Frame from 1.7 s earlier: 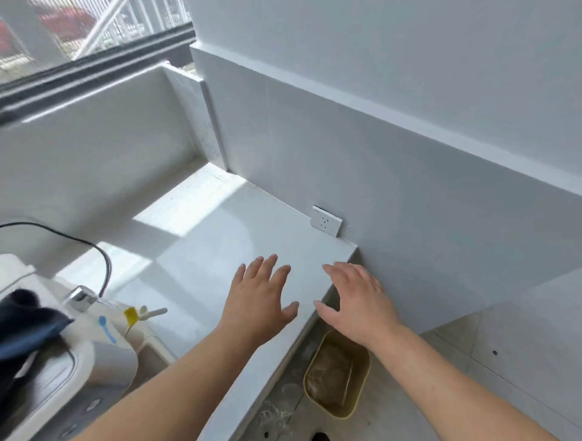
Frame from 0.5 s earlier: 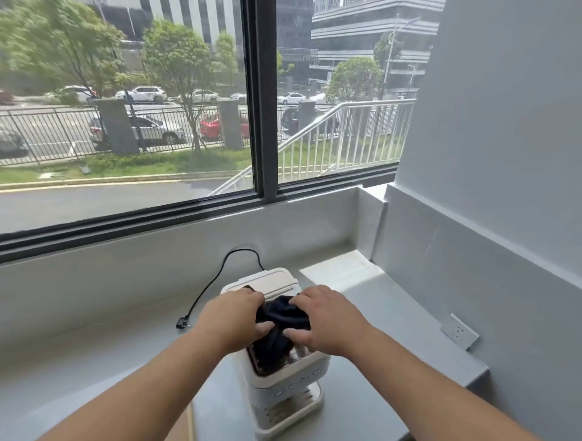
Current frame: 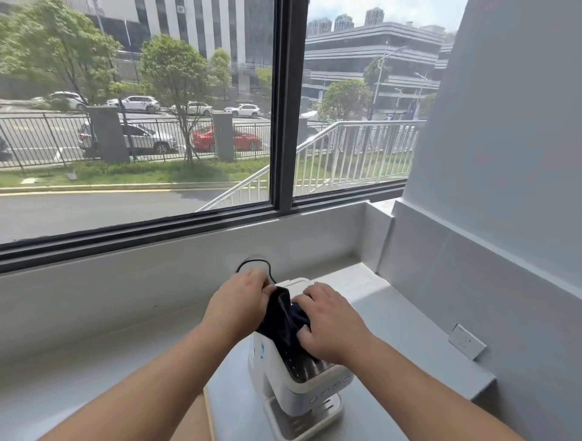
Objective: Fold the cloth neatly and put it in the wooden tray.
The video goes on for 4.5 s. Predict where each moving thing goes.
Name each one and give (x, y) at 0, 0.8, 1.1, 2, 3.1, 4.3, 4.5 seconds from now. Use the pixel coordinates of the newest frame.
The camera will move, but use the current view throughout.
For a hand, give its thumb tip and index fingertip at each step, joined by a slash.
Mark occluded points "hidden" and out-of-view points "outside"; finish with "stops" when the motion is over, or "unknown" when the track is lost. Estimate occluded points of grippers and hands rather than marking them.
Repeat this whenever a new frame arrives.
dark navy cloth: (283, 324) (265, 300) (259, 306) (201, 304) (150, 302) (157, 324) (149, 323)
left hand: (272, 282)/(264, 290) (256, 239)/(242, 245) (243, 280)/(237, 268) (160, 289)/(166, 279) (105, 261)/(118, 258) (62, 332)/(39, 317) (46, 331)/(47, 322)
right hand: (302, 328)/(298, 309) (293, 268)/(295, 281) (280, 261)/(280, 271) (214, 261)/(226, 275) (199, 267)/(195, 267) (215, 281)/(216, 254) (204, 280)/(200, 264)

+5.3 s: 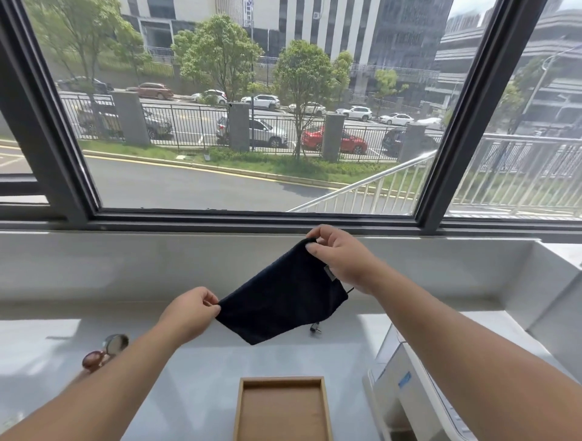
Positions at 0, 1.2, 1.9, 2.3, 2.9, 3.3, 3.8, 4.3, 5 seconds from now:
dark navy cloth: (284, 295) (296, 295) (292, 302) (291, 298) (299, 297) (297, 293) (301, 297) (302, 304) (294, 360)
left hand: (216, 306)/(215, 305) (290, 254)/(299, 255) (284, 276)/(295, 273) (284, 271)/(293, 267) (275, 278)/(280, 279) (268, 274)/(269, 275) (283, 274)/(276, 258) (281, 292)/(261, 272) (270, 352)/(260, 326)
right hand: (307, 244)/(303, 246) (352, 261)/(318, 290) (305, 281)/(295, 266) (306, 274)/(293, 269) (313, 281)/(304, 278) (313, 283)/(307, 278) (315, 268)/(306, 261) (314, 292)/(323, 274) (309, 352)/(313, 328)

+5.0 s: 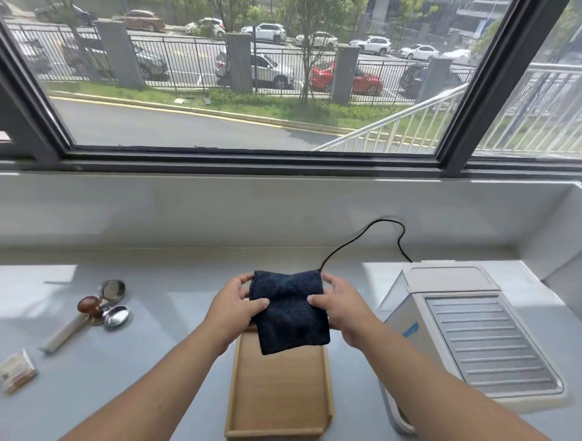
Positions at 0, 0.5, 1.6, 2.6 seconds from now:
dark navy cloth: (290, 311) (286, 344) (280, 367) (280, 369)
left hand: (265, 301)/(255, 275) (263, 335)/(255, 308) (261, 360)/(254, 334) (269, 324)/(252, 305)
right hand: (308, 301)/(313, 277) (306, 336)/(306, 320) (299, 364)/(298, 349) (293, 324)/(300, 305)

